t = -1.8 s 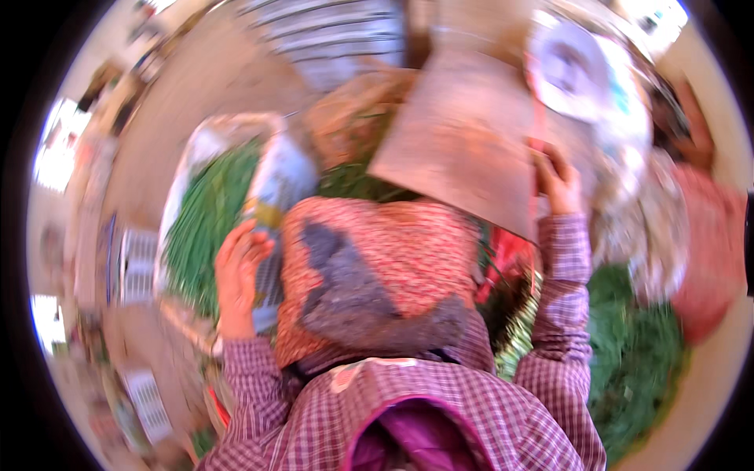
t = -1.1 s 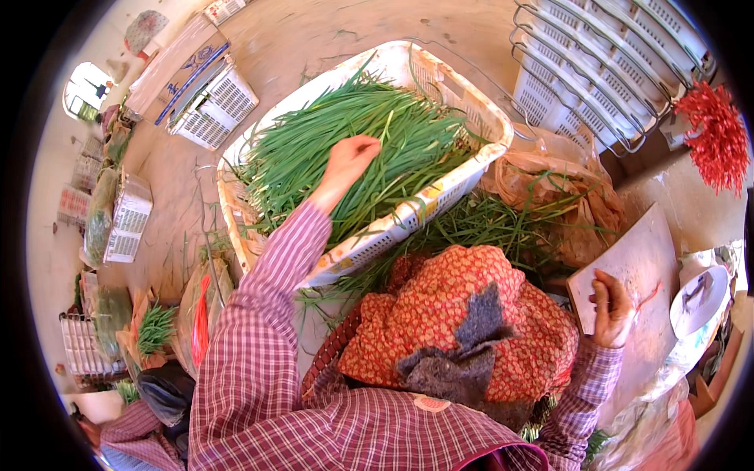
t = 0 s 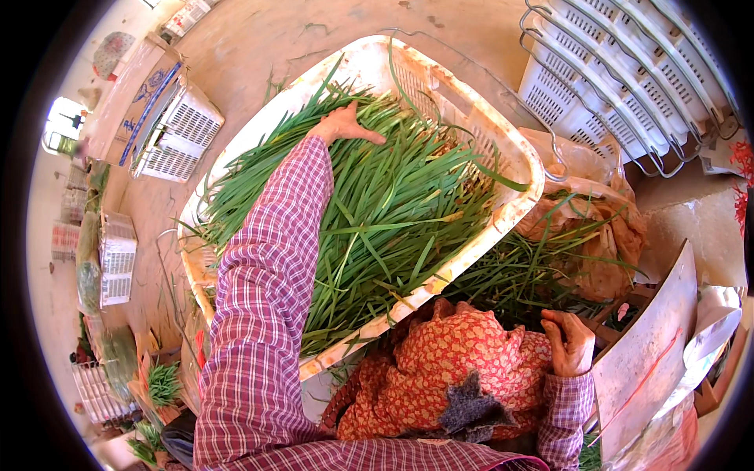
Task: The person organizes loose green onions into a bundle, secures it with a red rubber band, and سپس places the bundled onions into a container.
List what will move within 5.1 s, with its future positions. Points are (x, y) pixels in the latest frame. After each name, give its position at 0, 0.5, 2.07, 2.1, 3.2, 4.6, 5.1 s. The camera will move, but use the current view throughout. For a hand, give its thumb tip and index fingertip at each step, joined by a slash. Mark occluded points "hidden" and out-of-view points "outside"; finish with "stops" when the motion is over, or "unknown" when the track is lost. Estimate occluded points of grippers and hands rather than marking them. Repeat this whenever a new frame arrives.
large bunch of green onions: (342, 147) (335, 149) (350, 367) (344, 389) (349, 360) (279, 367) (283, 329)
left hand: (379, 145)/(352, 104) (358, 135)/(352, 112) (126, 311)/(147, 132) (162, 362)/(180, 142) (342, 391)/(358, 365) (297, 398)/(280, 345) (296, 398)/(278, 340)
right hand: (550, 324)/(550, 313) (542, 311)/(544, 297) unknown

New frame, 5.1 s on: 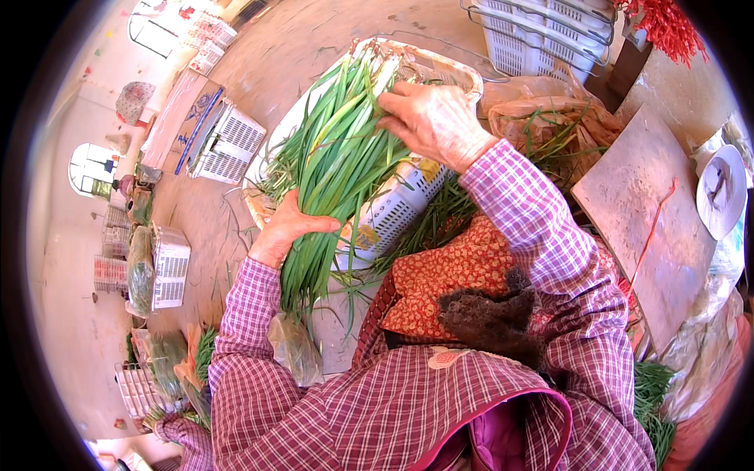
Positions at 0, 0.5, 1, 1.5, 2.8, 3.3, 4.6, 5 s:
large bunch of green onions: (333, 165) (328, 175) (333, 164) (347, 148) (323, 152) (336, 153) (332, 147) (339, 154)
left hand: (338, 225)/(329, 190) (325, 232)/(317, 198) (327, 223)/(309, 188) (334, 213)/(328, 174) (284, 185)/(300, 131) (293, 178)/(323, 125) (275, 181)/(296, 130) (290, 176)/(313, 131)
right hand: (384, 126)/(393, 112) (479, 118)/(501, 103) (487, 102)/(498, 101) (470, 98)/(477, 99) (509, 133)/(511, 120) (396, 156)/(392, 127) (429, 121)/(433, 119) (420, 117)/(421, 106)

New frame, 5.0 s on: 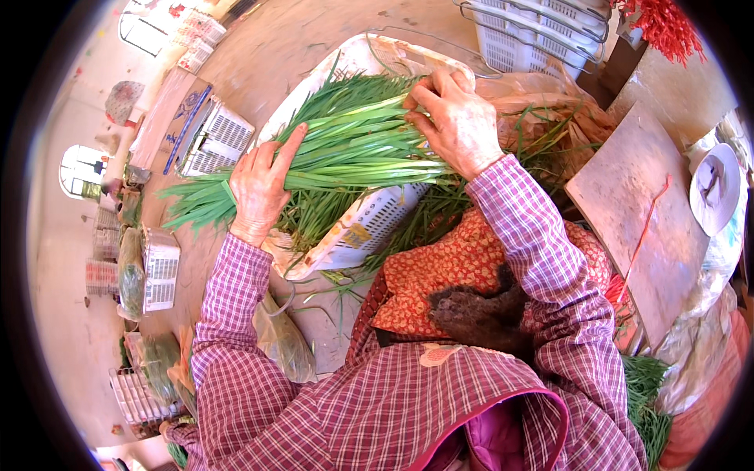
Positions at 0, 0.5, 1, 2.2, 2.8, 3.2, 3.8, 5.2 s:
large bunch of green onions: (330, 151) (325, 159) (320, 156) (323, 151) (338, 145) (343, 152) (345, 161) (340, 178)
left hand: (280, 173)/(303, 127) (278, 176)/(297, 134) (271, 177)/(289, 133) (269, 187)/(279, 136) (316, 208)/(310, 176) (324, 219)/(313, 183) (326, 226)/(317, 193) (326, 241)/(325, 201)
right hand: (414, 113)/(415, 101) (442, 110)/(446, 99) (444, 112)/(451, 102) (520, 151)/(527, 149) (433, 93)/(435, 68) (451, 80)/(434, 64) (444, 84)/(457, 77) (525, 99)/(531, 91)

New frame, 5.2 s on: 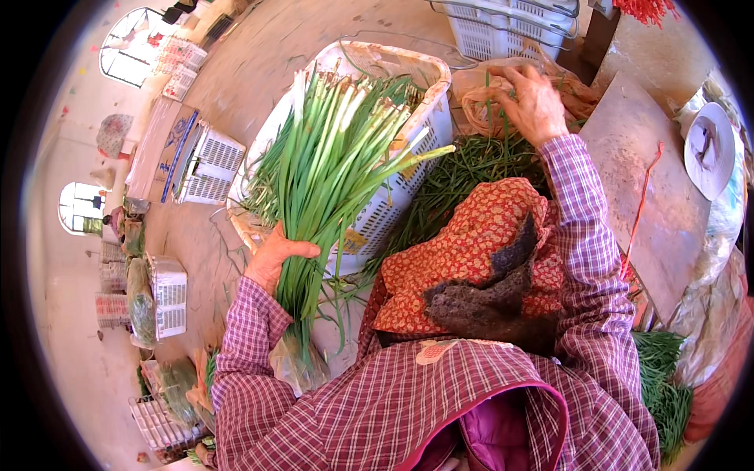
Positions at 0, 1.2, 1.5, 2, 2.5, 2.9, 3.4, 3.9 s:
large bunch of green onions: (324, 188) (346, 187) (342, 197) (349, 192) (309, 193) (370, 161) (442, 179) (421, 197)
left hand: (317, 252)/(314, 212) (340, 250)/(331, 214) (335, 254)/(325, 222) (350, 250)/(343, 217) (311, 249)/(320, 222) (372, 197)/(388, 185) (370, 244)/(409, 194) (353, 95)/(398, 64)
right hand: (497, 83)/(503, 74) (438, 70)/(426, 74) (547, 36)/(535, 40) (383, 93)/(397, 103) (516, 104)/(528, 87) (397, 96)/(392, 91) (444, 121)/(420, 118) (389, 164)/(384, 150)

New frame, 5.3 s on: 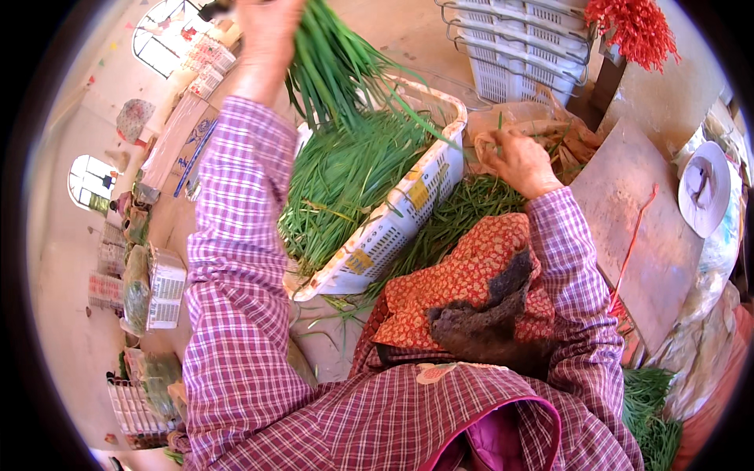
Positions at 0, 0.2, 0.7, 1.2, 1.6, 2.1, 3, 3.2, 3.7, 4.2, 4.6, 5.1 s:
large bunch of green onions: (328, 59) (352, 54) (382, 47) (348, 61) (348, 77) (383, 66) (328, 28) (349, 82) (379, 176) (724, 164) (662, 238) (650, 235)
left hand: outside outside outside outside outside outside (392, 2)/outside (445, 115)/(466, 102) (449, 196)/(459, 175) unknown
right hand: (486, 156)/(497, 138) (462, 131)/(457, 121) (398, 117)/(415, 98) (478, 84)/(481, 87) (433, 161)/(437, 159) (402, 121)/(407, 112) (452, 184)/(448, 145) (485, 181)/(488, 153) (483, 210)/(503, 163) unknown

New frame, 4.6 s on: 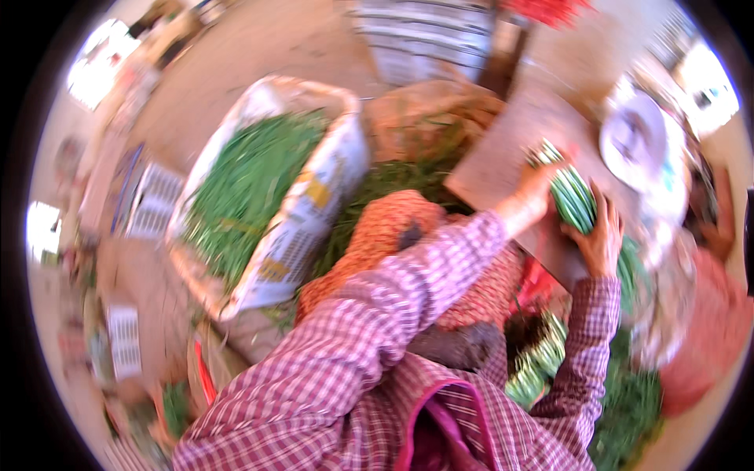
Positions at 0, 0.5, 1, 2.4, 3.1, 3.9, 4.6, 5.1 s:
large bunch of green onions: (574, 203) (562, 201) (529, 198) stops
small handful of green onion leaves: hidden hidden hidden (360, 81) (251, 214) (290, 120) hidden hidden
left hand: (567, 156)/(564, 157) (290, 153)/(291, 142) (240, 165)/(232, 163) (230, 220)/(237, 208) (207, 275)/(209, 262) (247, 305)/(247, 300) (225, 301)/(223, 299) (230, 303)/(227, 300)
right hand: (570, 227)/(596, 185) (568, 236)/(591, 179) (419, 175)/(414, 156) outside (281, 196)/(288, 208) (267, 113)/(262, 108) (268, 291)/(235, 282) (283, 281)/(254, 285)

